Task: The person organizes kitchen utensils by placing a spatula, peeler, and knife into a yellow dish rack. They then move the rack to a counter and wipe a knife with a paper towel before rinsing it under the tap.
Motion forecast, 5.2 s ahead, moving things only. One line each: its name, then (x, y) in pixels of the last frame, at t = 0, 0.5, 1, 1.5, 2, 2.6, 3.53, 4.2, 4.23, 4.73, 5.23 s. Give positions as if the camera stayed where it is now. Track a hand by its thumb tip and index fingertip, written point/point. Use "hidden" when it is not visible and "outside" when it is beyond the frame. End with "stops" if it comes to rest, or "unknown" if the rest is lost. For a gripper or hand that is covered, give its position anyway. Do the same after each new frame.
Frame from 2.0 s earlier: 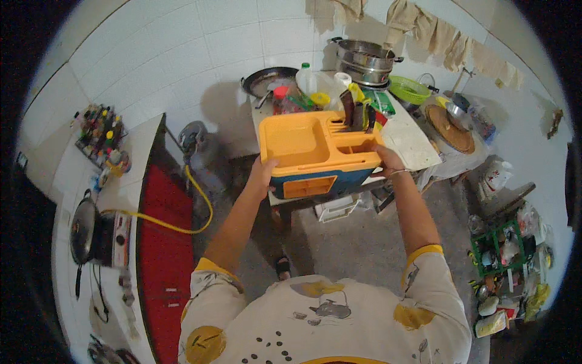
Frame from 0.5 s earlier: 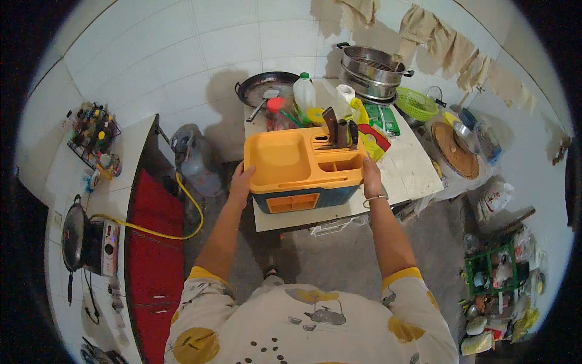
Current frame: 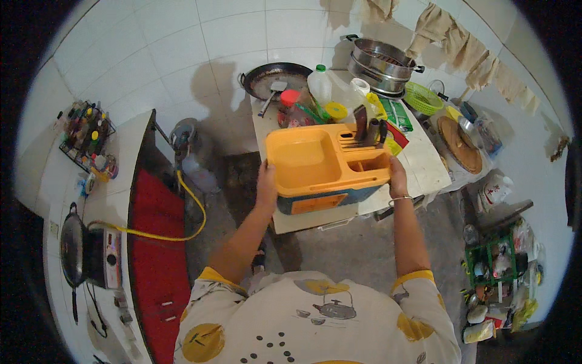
red-lidded sauce jar: (289, 106) (289, 106) (289, 106) (289, 106) (289, 106) (292, 108) (289, 103) (278, 92) stops
white vinegar jug with green cap: (320, 86) (320, 86) (320, 86) (320, 86) (320, 86) (320, 86) (331, 79) (320, 49) (319, 49) (303, 60) (319, 43)
left hand: (272, 164)/(272, 160) (272, 173)/(274, 166) (278, 163)/(274, 145) (278, 163)/(278, 145) (273, 129)/(278, 124) (289, 110)/(295, 95) (281, 115)/(288, 96) (298, 77)/(306, 76) (298, 77)/(306, 75) (288, 78)/(307, 56) (278, 87)/(280, 76)
right hand: (392, 157)/(385, 155) (403, 172)/(407, 168) (398, 174)/(405, 168) (399, 174)/(407, 170) (380, 195)/(401, 195) (337, 101)/(342, 101) (342, 81)/(350, 85) (337, 34)/(340, 41) (335, 34)/(340, 41) (319, 48)/(326, 54) (340, 37)/(349, 43)

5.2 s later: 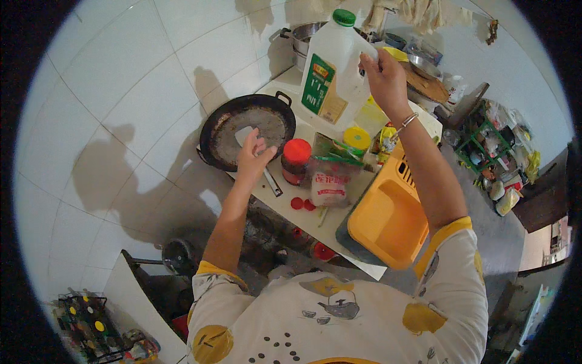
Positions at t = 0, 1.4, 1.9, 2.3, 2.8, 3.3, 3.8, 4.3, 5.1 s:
white vinegar jug with green cap: (335, 75) (319, 109) stops
clear pink-print and green seasoning bags: (331, 178) (331, 178) (331, 178) (328, 180) (336, 177) (339, 169) (338, 158) (333, 152) (320, 144)
left hand: (275, 150)/(258, 131) (301, 173)/(303, 140) (302, 168)/(305, 137) (303, 166)/(305, 132) (302, 163)/(303, 129) (299, 166)/(299, 130) (296, 168)/(297, 132) unknown
right hand: (361, 58)/(367, 61) (332, 106)/(341, 104) (329, 133)/(339, 118) (335, 161)/(336, 146) (350, 158)/(354, 152) (354, 142)/(362, 135) (354, 127)/(363, 122) (347, 122)/(358, 119) (321, 126)/(329, 119)

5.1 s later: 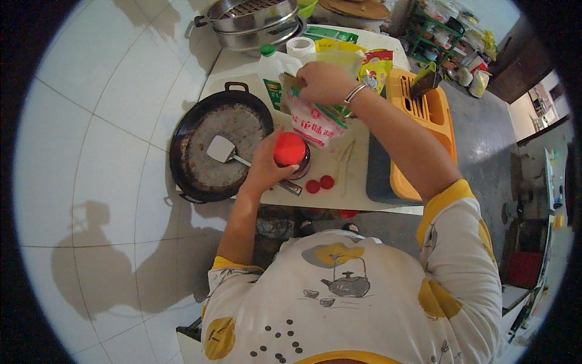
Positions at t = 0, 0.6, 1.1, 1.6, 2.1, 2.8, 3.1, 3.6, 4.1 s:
clear pink-print and green seasoning bags: (315, 118) (315, 136) (313, 125) stops
left hand: (294, 167)/(280, 128) (294, 170)/(285, 131) (296, 170)/(287, 129) (292, 171)/(284, 127) (296, 166)/(278, 131) (339, 166)/(335, 157) (326, 158)/(323, 153) (355, 184)/(350, 177) (377, 201)/(359, 189)
right hand: (303, 97)/(305, 86) (308, 115)/(303, 108) (305, 95)/(301, 90) (298, 100)/(291, 89) (340, 87)/(340, 84) (469, 170)/(464, 166) (465, 169)/(460, 165) (456, 141)/(451, 137) (433, 73)/(420, 72)

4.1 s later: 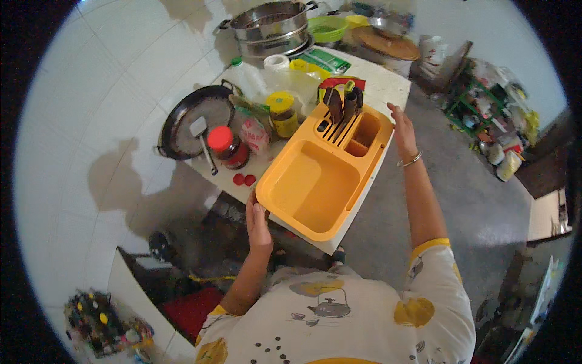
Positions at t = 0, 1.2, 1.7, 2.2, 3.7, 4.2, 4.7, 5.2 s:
left hand: (257, 203)/(256, 190) (274, 200)/(258, 192) (274, 209)/(256, 201) (281, 216)/(255, 208) (273, 217)/(254, 216) (274, 216)/(252, 219) (282, 216)/(258, 220) (284, 215)/(267, 214)
right hand: (396, 108)/(389, 107) (373, 111)/(361, 108) (369, 96)/(348, 106) (362, 106)/(349, 108) stops

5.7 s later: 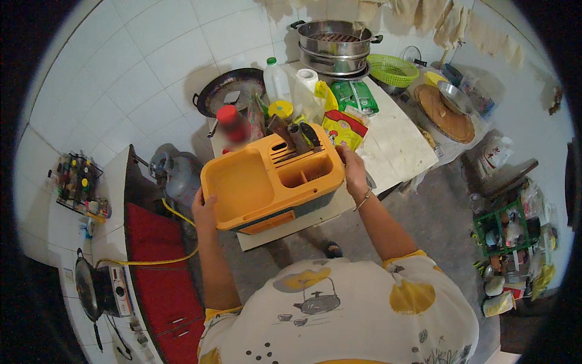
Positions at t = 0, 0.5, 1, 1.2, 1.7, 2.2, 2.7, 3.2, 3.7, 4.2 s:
small clear packet of beige seasoning: (357, 117) (357, 117) (357, 117) (357, 117) (362, 119) (369, 110) (352, 74) (348, 107) hidden hidden
left hand: (214, 194)/(208, 184) (210, 198)/(205, 190) (204, 205)/(200, 197) (205, 204)/(199, 197) (203, 202)/(197, 197) (202, 203)/(195, 197) (203, 204)/(196, 198) (204, 203)/(199, 198) (200, 204)/(195, 199) (191, 195)/(190, 192)
right hand: (346, 150)/(340, 147) (345, 145)/(349, 138) (371, 130)/(370, 126) (370, 111)/(372, 111) (372, 126)/(369, 134) (369, 122)/(369, 125) (349, 83)/(348, 86) (347, 115)/(348, 117) (384, 142)/(383, 138) (369, 163)/(370, 160)

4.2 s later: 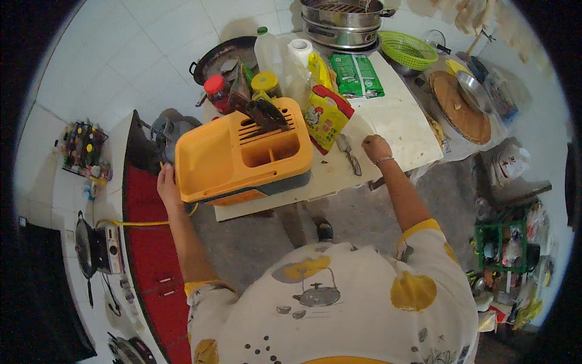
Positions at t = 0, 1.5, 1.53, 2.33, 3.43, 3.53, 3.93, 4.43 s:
steel kitchen knife: (349, 154) (348, 154) (348, 154) (361, 168) (400, 283) (398, 283) (376, 273) (363, 282)
white paper towel: hidden hidden hidden (356, 160) (352, 259) (347, 259) (331, 246) (313, 254)
left hand: (168, 166)/(170, 162) (356, 174)/(356, 173) (355, 174)/(357, 173) (377, 194)/(374, 196) (409, 281)/(401, 283) (409, 280)/(400, 282) (395, 265)/(389, 265) (393, 266)/(385, 265)
right hand: (363, 147)/(364, 144) (368, 153)/(368, 150) (369, 146)/(368, 142) (358, 159)/(353, 159) (355, 260)/(341, 255) (352, 260)/(339, 254) (343, 248)/(328, 246) (325, 240)/(313, 243)

